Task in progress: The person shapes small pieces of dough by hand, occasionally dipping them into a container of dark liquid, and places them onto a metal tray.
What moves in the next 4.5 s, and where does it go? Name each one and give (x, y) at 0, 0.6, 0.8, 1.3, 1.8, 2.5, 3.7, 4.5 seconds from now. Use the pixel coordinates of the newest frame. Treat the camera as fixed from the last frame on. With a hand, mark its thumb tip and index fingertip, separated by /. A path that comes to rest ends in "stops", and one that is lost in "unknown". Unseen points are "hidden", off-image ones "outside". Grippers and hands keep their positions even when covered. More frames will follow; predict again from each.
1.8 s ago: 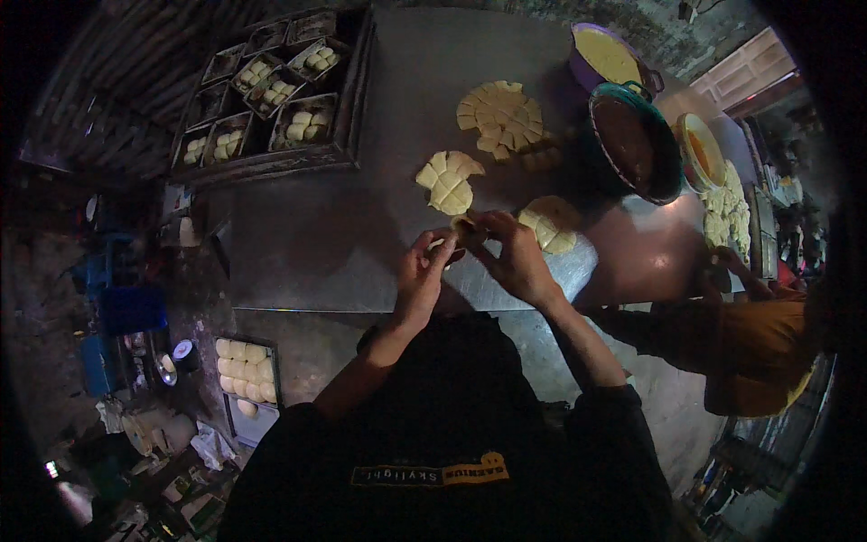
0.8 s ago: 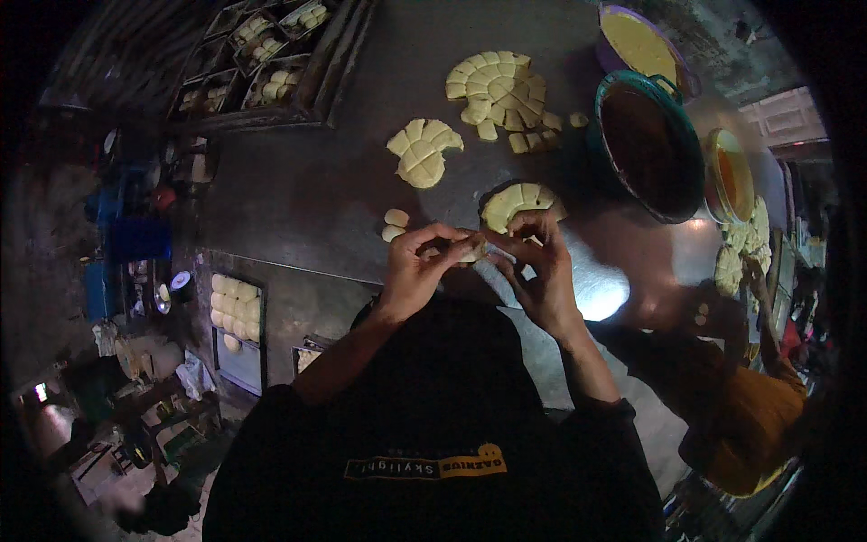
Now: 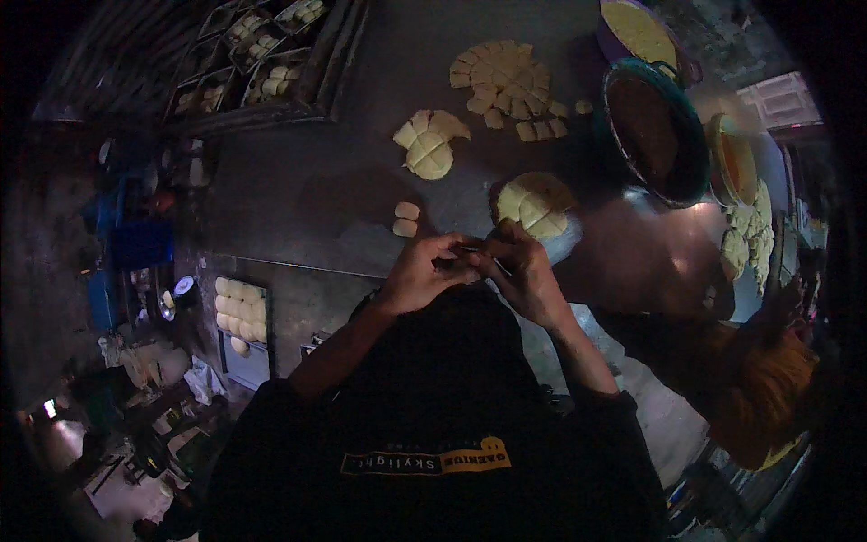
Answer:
small dough piece: (474, 255) (429, 230) stops
small dough piece: hidden hidden hidden hidden (477, 119) (537, 169) (659, 181) (725, 135)
left hand: (476, 273)/(480, 247) (414, 227)/(423, 201) (408, 235)/(430, 199) (425, 207)/(423, 175) (454, 134)/(455, 113) (514, 176)/(518, 156) (636, 276)/(591, 116) (424, 199)/(407, 164)
right hand: (480, 266)/(475, 251) (440, 241)/(435, 219) (430, 242)/(416, 224) (465, 160)/(471, 141) (473, 123)/(482, 109) (538, 193)/(558, 153) (671, 195)/(660, 185) (720, 134)/(719, 134)

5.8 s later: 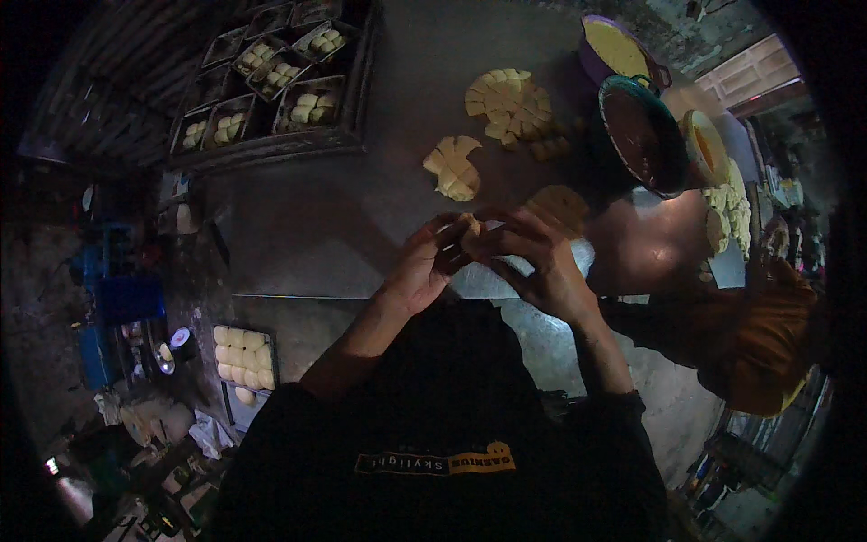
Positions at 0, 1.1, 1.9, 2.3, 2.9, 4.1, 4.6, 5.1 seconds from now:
small dough piece: hidden hidden (469, 259) (456, 249) (419, 230) hidden hidden hidden
shaped dough bun: (456, 232) (456, 232) (450, 240) (442, 233) (394, 218) hidden hidden hidden
shaped dough bun: (455, 248) (455, 248) (459, 262) (443, 250) (413, 230) hidden hidden hidden
small dough piece: (469, 230) (535, 253) (466, 248) (458, 234) (411, 207) hidden hidden hidden
small dough piece: hidden hidden hidden hidden hidden hidden (459, 149) (549, 142)
small scored dough slab: (452, 167) (452, 167) (452, 167) (452, 167) (452, 167) (452, 167) (439, 154) (450, 169)
left hand: (451, 230)/(461, 216) (534, 245)/(532, 229) (453, 244)/(443, 225) (358, 244)/(354, 224) (297, 287)/(293, 272) (343, 253)/(349, 243) (470, 188)/(457, 155) (509, 167)/(496, 150)
right hand: (495, 261)/(483, 234) (551, 261)/(548, 246) (470, 260)/(464, 250) (465, 248)/(460, 223) (405, 209)/(398, 206) (486, 123)/(485, 117) (451, 156)/(455, 144) (544, 151)/(553, 120)

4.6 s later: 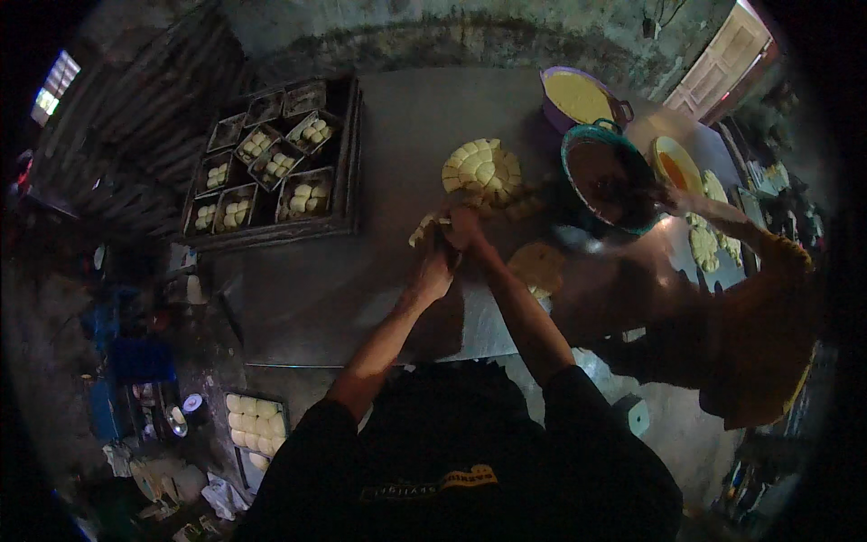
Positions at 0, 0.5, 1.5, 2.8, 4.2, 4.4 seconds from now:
small dough piece: (446, 222) (515, 210) (573, 326) (503, 266) (510, 300) (516, 298)
small scored dough slab: (427, 230) (437, 244) stops
left hand: (457, 258)/(443, 229) (486, 237)/(474, 223) (608, 349)/(617, 297) (477, 287)/(487, 270) (510, 289)/(515, 288) (510, 289)/(518, 283)
right hand: (440, 230)/(442, 218) (515, 219)/(519, 189) (592, 321)/(579, 315) (522, 241)/(511, 243) (532, 301)/(526, 287) (536, 303)/(527, 289)

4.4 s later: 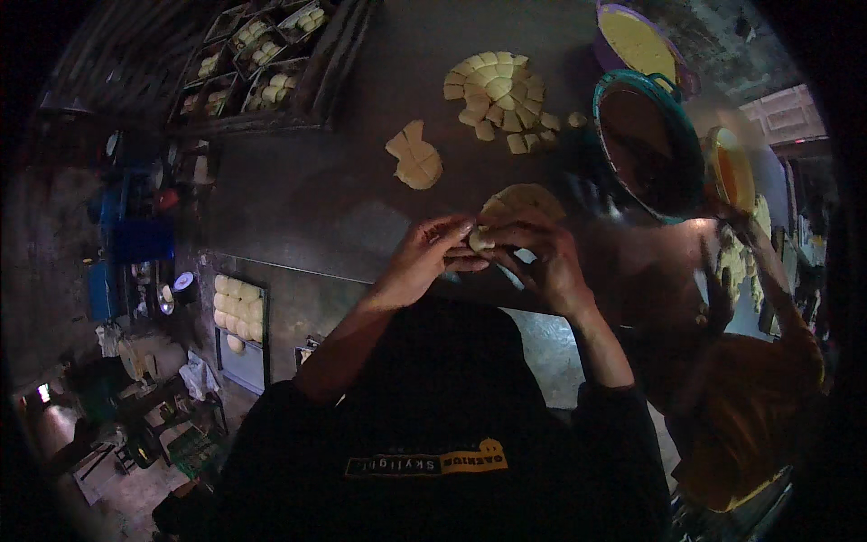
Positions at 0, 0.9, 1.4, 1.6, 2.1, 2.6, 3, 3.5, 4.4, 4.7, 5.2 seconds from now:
small dough piece: (480, 238) (423, 247) (396, 251) stops
small dough piece: hidden hidden hidden (422, 170) (432, 239) (524, 197) (538, 144) (550, 89) (607, 17) (430, 141) (372, 209)
left hand: (469, 226)/(484, 222) (397, 228)/(407, 212) (353, 197)/(352, 176) (395, 173)/(395, 152) (420, 179)/(435, 160) (499, 205)/(507, 189) (554, 310)/(564, 259) (524, 217)/(458, 127) (366, 237)/(360, 206) (379, 198)/(394, 177) (381, 224)/(385, 207)
right hand: (498, 253)/(487, 233) (414, 279)/(400, 252) (429, 224)/(430, 203) (431, 190)/(431, 170) (443, 234)/(447, 223) (519, 221)/(528, 199) (523, 275)/(518, 260) (562, 99)/(552, 96) (595, 17)/(600, 20) (447, 103)/(444, 112) (404, 229)/(388, 196)

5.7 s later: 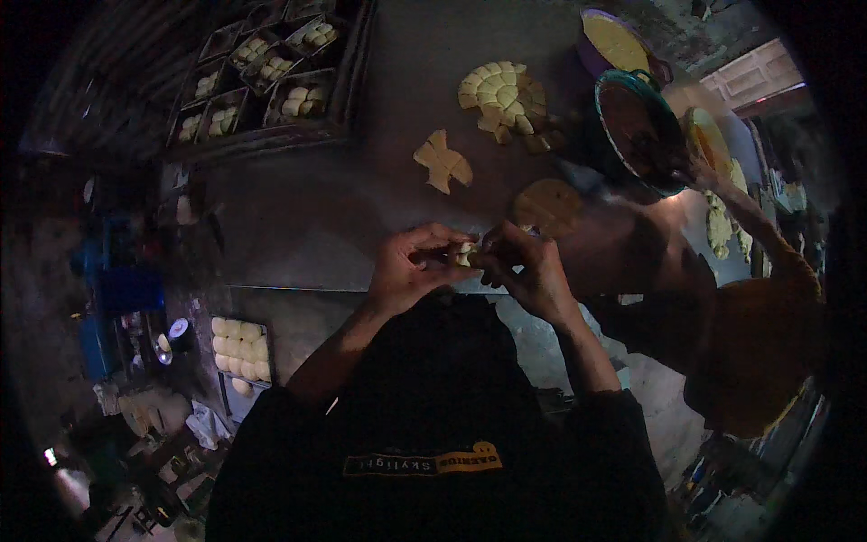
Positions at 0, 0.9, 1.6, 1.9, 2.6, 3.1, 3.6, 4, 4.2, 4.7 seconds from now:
small dough piece: (440, 256) (440, 256) (438, 255) (438, 255) (421, 258) stops
small dough piece: (465, 253) (507, 259) (438, 254) (436, 243) (421, 243) stops
small dough piece: hidden hidden hidden hidden (459, 180) (483, 237) (565, 189) (588, 297) (583, 303) (599, 132)
left hand: (460, 258)/(462, 240) (506, 268)/(496, 242) (406, 247)/(401, 229) (330, 262)/(345, 243) (405, 222)/(400, 186) (451, 197)/(449, 161) (561, 205)/(556, 183) (613, 328)/(629, 274) (618, 284)/(607, 218) (498, 232)/(462, 186)
right hand: (483, 266)/(480, 247) (511, 262)/(506, 249) (444, 253)/(429, 243) (440, 262)/(431, 246) (451, 197)/(460, 174) (484, 231)/(483, 226) (570, 216)/(579, 190) (592, 298)/(581, 288) (604, 301)/(585, 296) (607, 137)/(605, 127)

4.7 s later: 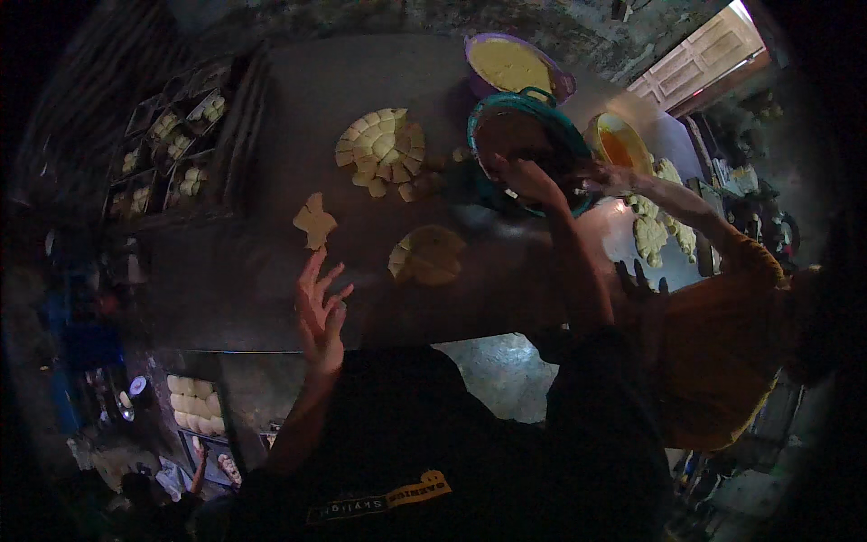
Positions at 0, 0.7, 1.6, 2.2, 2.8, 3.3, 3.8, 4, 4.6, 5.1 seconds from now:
small dough piece: (493, 164) (335, 296) (338, 318) (364, 303) (353, 325) (332, 319) (325, 315) stops
small dough piece: hidden hidden hidden hidden hidden hidden hidden (329, 237) (364, 304) (411, 247)
left hand: (340, 298)/(314, 254) (310, 296)/(326, 282) (336, 311)/(343, 294) (355, 298)/(368, 296) (356, 328)/(359, 314) (320, 318)/(316, 295) (316, 318)/(313, 289) (311, 271)/(306, 250) (329, 239)/(333, 212) (402, 260)/(403, 244)
right hand: (501, 167)/(501, 156) (357, 247)/(357, 251) (362, 331)/(352, 309) (383, 311)/(368, 289) (360, 325)/(346, 311) (340, 330)/(331, 312) (333, 311)/(324, 289) (326, 250)/(330, 236) (370, 295)/(367, 289) (416, 268)/(418, 240)

